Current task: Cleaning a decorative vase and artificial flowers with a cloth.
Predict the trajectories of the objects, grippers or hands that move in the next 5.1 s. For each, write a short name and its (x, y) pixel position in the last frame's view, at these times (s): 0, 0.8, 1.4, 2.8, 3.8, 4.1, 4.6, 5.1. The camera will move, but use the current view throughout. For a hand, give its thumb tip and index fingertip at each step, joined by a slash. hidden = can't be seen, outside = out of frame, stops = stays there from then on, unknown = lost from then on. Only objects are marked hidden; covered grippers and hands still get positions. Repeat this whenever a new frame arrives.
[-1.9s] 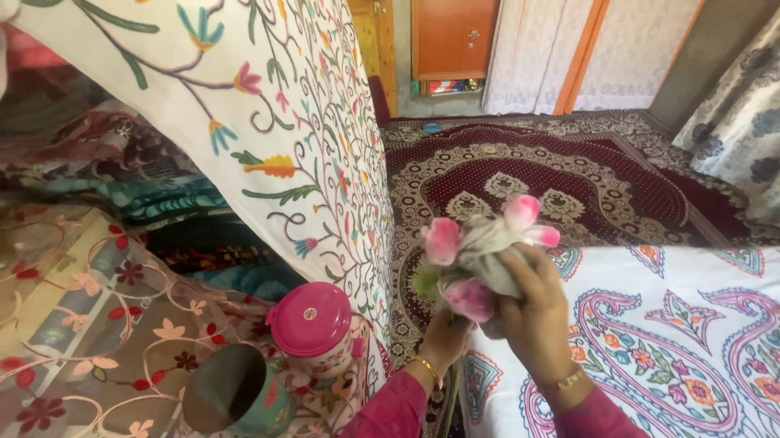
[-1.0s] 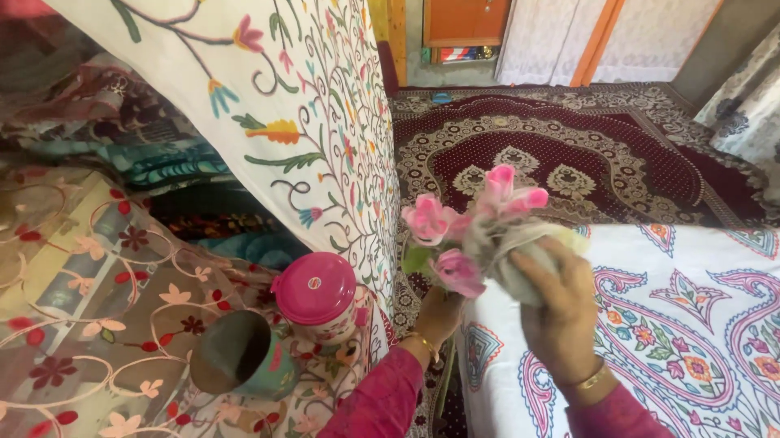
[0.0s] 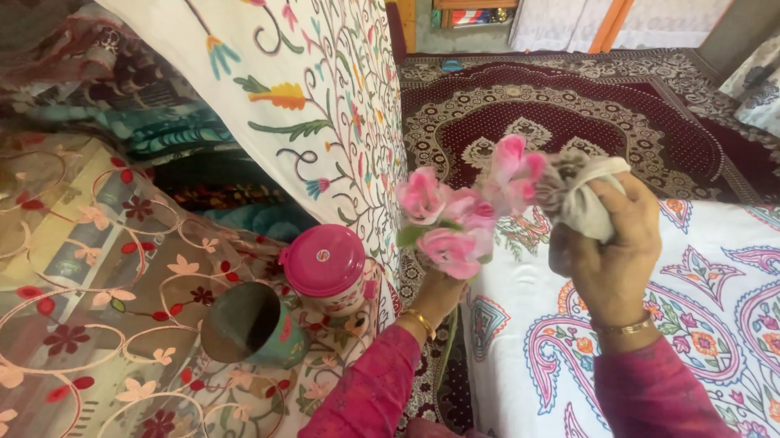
pink artificial flower bouquet: (461, 217) (467, 254) (489, 264) (469, 209) (459, 199) (433, 165) (438, 166) (496, 168)
grey cleaning cloth: (579, 197) (594, 167) (509, 216) (561, 228) (517, 266) (513, 285) (512, 284) (523, 263)
left hand: (470, 267)/(470, 276) (468, 268)/(480, 259) (484, 285)/(486, 285) (468, 266)/(470, 265) (496, 235)/(507, 232) (484, 195)/(488, 185) (489, 198)/(499, 190) (499, 224)/(512, 227)
right hand: (576, 214)/(591, 189) (598, 189)/(614, 151) (539, 250)/(514, 235) (577, 247)/(572, 212) (515, 294)/(521, 260) (531, 337)/(516, 291) (523, 340)/(518, 294) (515, 309)/(511, 272)

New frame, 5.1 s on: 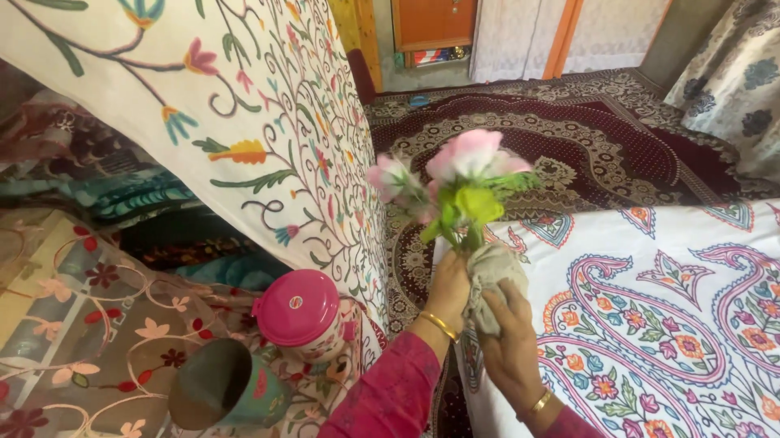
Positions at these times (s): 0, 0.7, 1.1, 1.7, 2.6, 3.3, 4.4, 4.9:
pink artificial flower bouquet: (459, 195) (473, 208) (450, 187) (453, 184) (505, 179) (465, 175) (463, 183) (458, 176)
grey cleaning cloth: (494, 282) (497, 264) (483, 314) (490, 303) (501, 249) (478, 273) (494, 278) (486, 300)
left hand: (468, 247)/(482, 248) (486, 265)/(503, 257) (452, 240)/(465, 227) (469, 242)/(473, 232) (479, 256)/(497, 252) (462, 253)/(475, 243) (471, 243)/(484, 244) (463, 246)/(477, 236)
right hand: (493, 328)/(483, 292) (506, 287)/(500, 252) (491, 345)/(491, 316) (492, 326)/(495, 297) (503, 272)/(508, 242) (484, 309)/(483, 281) (493, 316)/(497, 273) (494, 327)/(492, 294)

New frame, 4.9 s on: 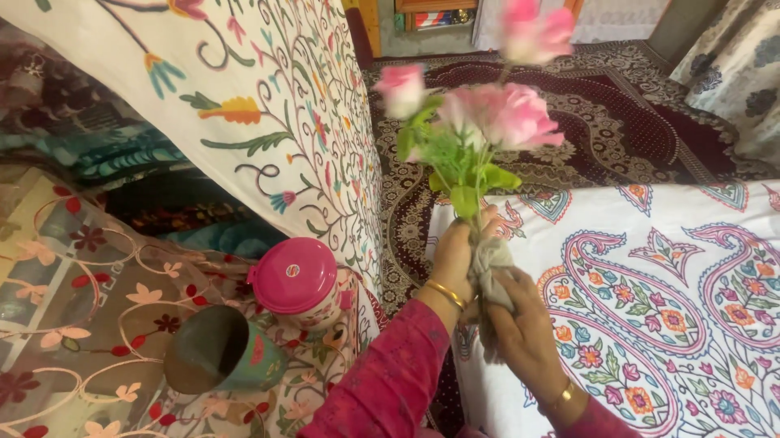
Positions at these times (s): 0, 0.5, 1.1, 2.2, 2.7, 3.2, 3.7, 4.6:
pink artificial flower bouquet: (469, 144) (483, 143) (455, 142) (538, 133) (516, 153) (485, 139) (421, 134) (269, 181)
grey cleaning cloth: (492, 274) (507, 273) (495, 279) (510, 225) (565, 167) (560, 210) (443, 252) (279, 395)
left hand: (469, 217)/(485, 208) (484, 213)/(501, 200) (485, 221)/(517, 221) (503, 240)/(505, 209) (498, 259)/(504, 223) (477, 232)/(480, 214) (416, 225)/(426, 217) (297, 276)/(305, 261)
right hand: (499, 301)/(499, 268) (511, 295)/(513, 267) (512, 303)/(505, 274) (519, 265)/(507, 233) (553, 206)/(549, 181) (552, 223)/(570, 183) (451, 234)/(445, 232) (309, 336)/(301, 335)

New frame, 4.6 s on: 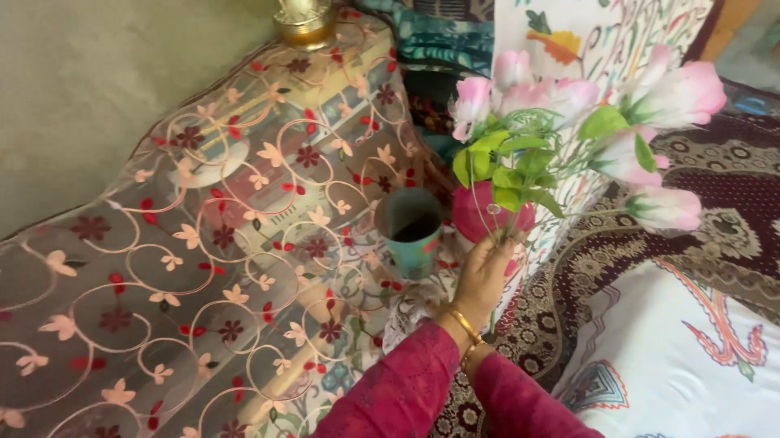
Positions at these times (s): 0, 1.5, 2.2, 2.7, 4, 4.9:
pink artificial flower bouquet: (548, 148) (358, 180) (408, 156) (470, 110) (453, 159) (442, 168)
left hand: (508, 242)/(521, 235) (348, 270)/(357, 258) (369, 247)/(369, 224) (391, 188)/(399, 174) (403, 199)/(395, 192) (410, 210)/(398, 199)
right hand: (460, 292)/(453, 286) (377, 280)/(372, 263) (397, 224)/(390, 223) (443, 189)/(436, 190) (456, 205)/(460, 203) (450, 211)/(454, 203)

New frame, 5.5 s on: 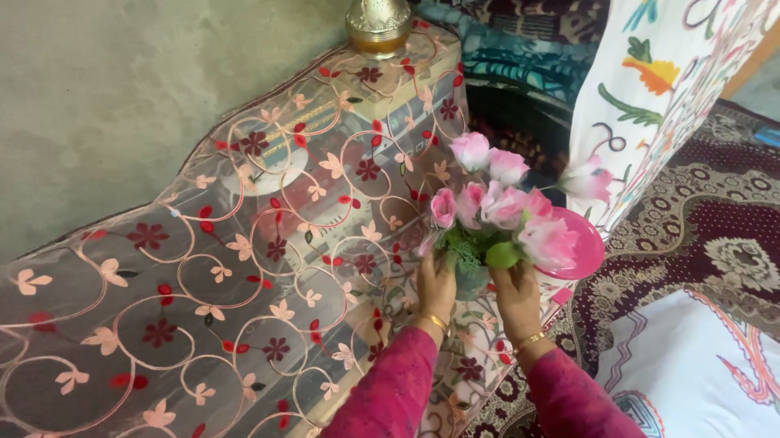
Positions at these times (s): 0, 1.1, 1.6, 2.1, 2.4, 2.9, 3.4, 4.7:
pink artificial flower bouquet: (502, 217) (567, 243) (567, 243) (567, 243) (567, 243) hidden hidden hidden
pink-lidded plastic container: (573, 247) (639, 266) (737, 284) outside outside outside outside outside
left hand: (454, 254)/(442, 242) (620, 303)/(595, 286) (715, 325)/(670, 285) outside outside outside outside outside
right hand: (498, 265)/(502, 253) (661, 279)/(663, 263) (749, 308)/(749, 288) outside outside outside outside outside

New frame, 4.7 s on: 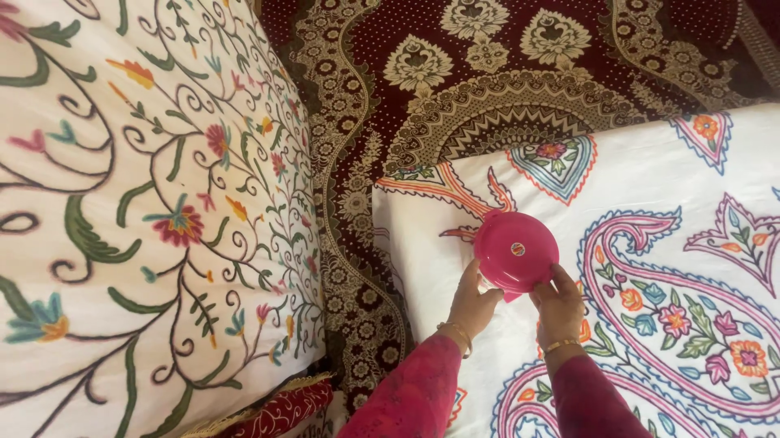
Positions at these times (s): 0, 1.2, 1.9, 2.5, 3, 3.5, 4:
pink-lidded plastic container: (516, 254) (534, 206) (385, 69) outside outside outside outside
left hand: (501, 291)/(483, 257) (485, 266)/(485, 215) (311, 123)/(329, 89) outside outside outside outside
right hand: (540, 284)/(551, 264) (577, 251)/(597, 213) (440, 120)/(464, 84) outside outside outside outside

